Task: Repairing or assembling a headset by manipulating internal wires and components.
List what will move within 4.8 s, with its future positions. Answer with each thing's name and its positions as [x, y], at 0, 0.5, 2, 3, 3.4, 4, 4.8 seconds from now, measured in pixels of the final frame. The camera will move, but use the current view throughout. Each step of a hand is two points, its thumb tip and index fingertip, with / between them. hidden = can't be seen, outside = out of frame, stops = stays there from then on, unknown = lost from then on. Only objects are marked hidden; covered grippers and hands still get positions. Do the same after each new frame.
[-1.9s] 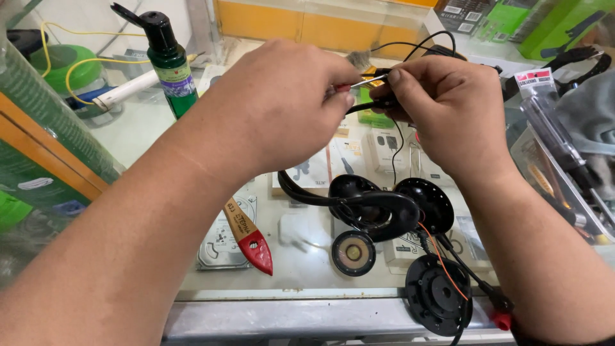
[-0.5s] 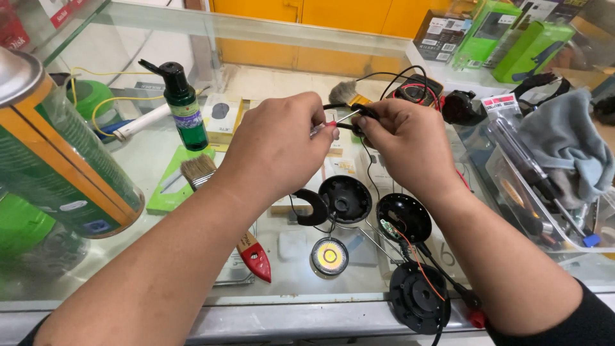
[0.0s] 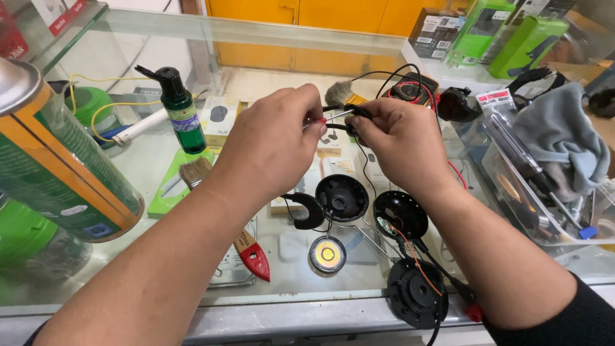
small red-handled screwdriver: [321, 121] [321, 128] [332, 124] [324, 129] [329, 127] [336, 124] hidden
disassembled black headset with double headband: [306, 206] [308, 209] [305, 209] [302, 209] [296, 211] [293, 207] [319, 195]
left hand: [313, 126]/[316, 124] [319, 136]/[320, 139] [323, 143]/[329, 128] [319, 128]/[338, 120] [305, 143]/[338, 119] [297, 139]/[325, 122] [305, 132]/[328, 120]
right hand: [358, 123]/[354, 110] [359, 118]/[353, 105] [354, 126]/[346, 112] [353, 116]/[347, 100] [352, 132]/[348, 119] stops

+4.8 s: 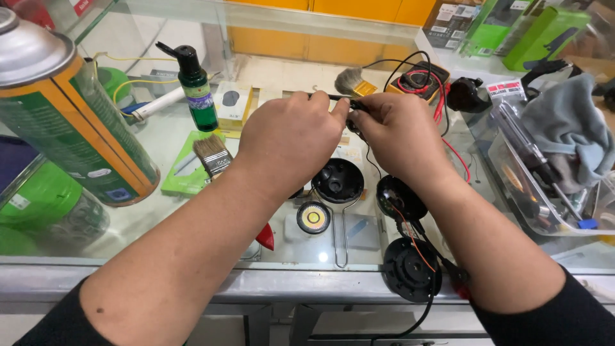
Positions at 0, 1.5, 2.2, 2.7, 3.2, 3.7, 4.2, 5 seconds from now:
small red-handled screwdriver: hidden [356, 130] [347, 131] [340, 132] [343, 133] [340, 131] [339, 130] [346, 123]
disassembled black headset with double headband: [327, 178] [362, 195] [352, 191] [347, 206] [349, 206] [344, 202] [344, 199] [338, 196]
left hand: [316, 115]/[338, 104] [335, 138]/[318, 158] [300, 137]/[327, 138] [346, 147]/[322, 122] [362, 142]/[329, 121] [364, 150]/[323, 111] [359, 148]/[323, 110] [338, 118]/[312, 121]
right hand: [359, 118]/[355, 106] [369, 105]/[367, 114] [370, 99]/[378, 123] [367, 98]/[373, 120] [370, 99]/[376, 125] [370, 96]/[371, 120] [370, 94]/[370, 114] [362, 109]/[357, 108]

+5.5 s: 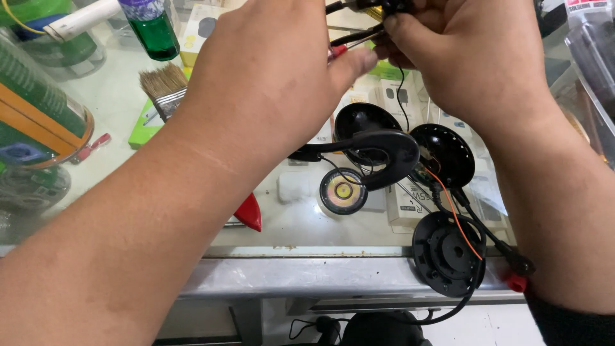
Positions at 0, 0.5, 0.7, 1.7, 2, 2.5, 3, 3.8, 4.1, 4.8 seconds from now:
small red-handled screwdriver: [337, 51] [361, 49] [354, 38] outside outside outside outside outside outside outside
disassembled black headset with double headband: [356, 144] [343, 161] [348, 158] [314, 136] [315, 137] [316, 138] [310, 130] [334, 128] [328, 130] [326, 133]
left hand: [372, 57]/[311, 29] [352, 56]/[305, 78] [342, 46]/[301, 69] [373, 20]/[374, 3] [373, 21]/[373, 6] [374, 12]/[375, 1] [372, 1]/outside outside outside outside
right hand: [390, 22]/[383, 21] [377, 43]/[372, 39] [381, 32]/[380, 39] [382, 20]/outside [385, 33]/outside [393, 30]/outside outside outside outside outside

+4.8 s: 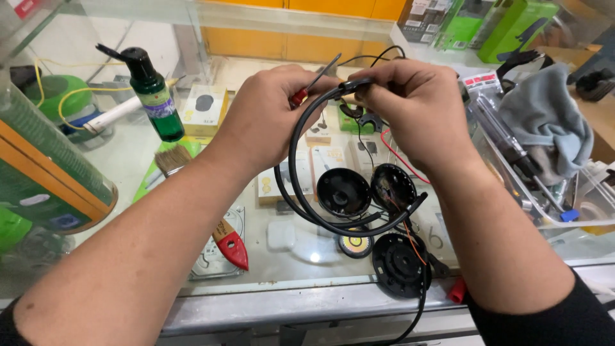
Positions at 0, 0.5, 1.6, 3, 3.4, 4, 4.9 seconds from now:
disassembled black headset with double headband: [299, 192] [299, 192] [298, 202] [290, 215] stops
left hand: [324, 102]/[340, 86] [334, 98]/[344, 102] [333, 107]/[343, 102] [314, 121]/[309, 127] [318, 115]/[315, 121] [332, 110]/[341, 96] [332, 107]/[337, 112]

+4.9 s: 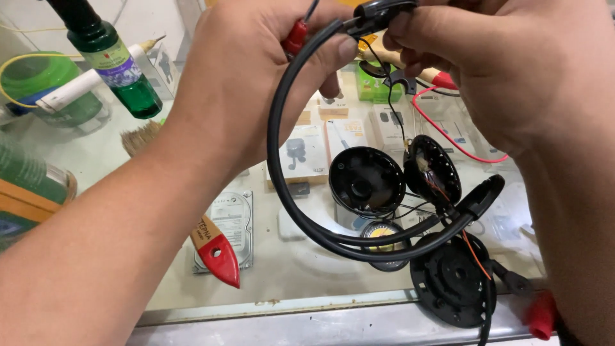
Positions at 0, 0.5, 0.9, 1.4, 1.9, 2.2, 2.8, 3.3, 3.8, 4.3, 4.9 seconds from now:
small red-handled screwdriver: [297, 35] [289, 17] [279, 1] [283, 12] [282, 13] [284, 15] [295, 26] [287, 22] stops
disassembled black headset with double headband: [288, 204] [284, 199] [272, 189] [273, 208] [272, 209] [273, 208] [275, 217] [287, 205] [289, 205] stops
left hand: [348, 37]/[356, 47] [344, 34]/[349, 51] [343, 22]/[361, 28] [344, 35]/[348, 53] [349, 32]/[339, 61] [346, 33]/[344, 63] [355, 49]/[353, 62] [348, 43]/[343, 52] [346, 36]/[337, 53] [348, 39]/[336, 57] [354, 34]/[363, 10]

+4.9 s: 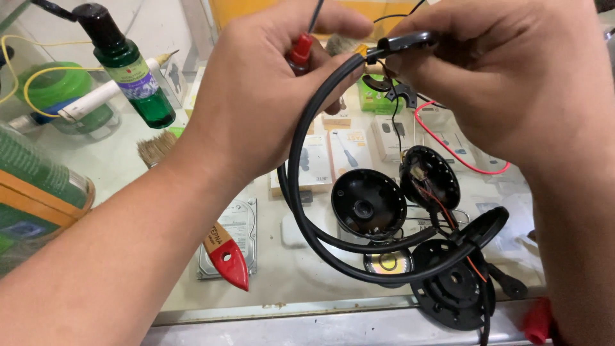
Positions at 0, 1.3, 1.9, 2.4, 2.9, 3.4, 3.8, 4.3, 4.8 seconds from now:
small red-handled screwdriver: [302, 48] [316, 49] [313, 69] [325, 48] [325, 52] [314, 36] [306, 29] [303, 33] [310, 39]
disassembled black headset with double headband: [301, 216] [294, 219] [291, 222] [295, 221] [303, 219] [304, 209] [299, 208] [301, 199] [300, 202]
left hand: [360, 62]/[369, 40] [352, 63]/[334, 68] [352, 68]/[323, 94] [357, 72]/[331, 96] [358, 64]/[349, 83] [355, 38]/[396, 32] [358, 36]/[385, 10] [352, 37]/[383, 6] [360, 44]/[394, 7]
right hand: [391, 50]/[386, 40] [409, 35]/[414, 56] unknown

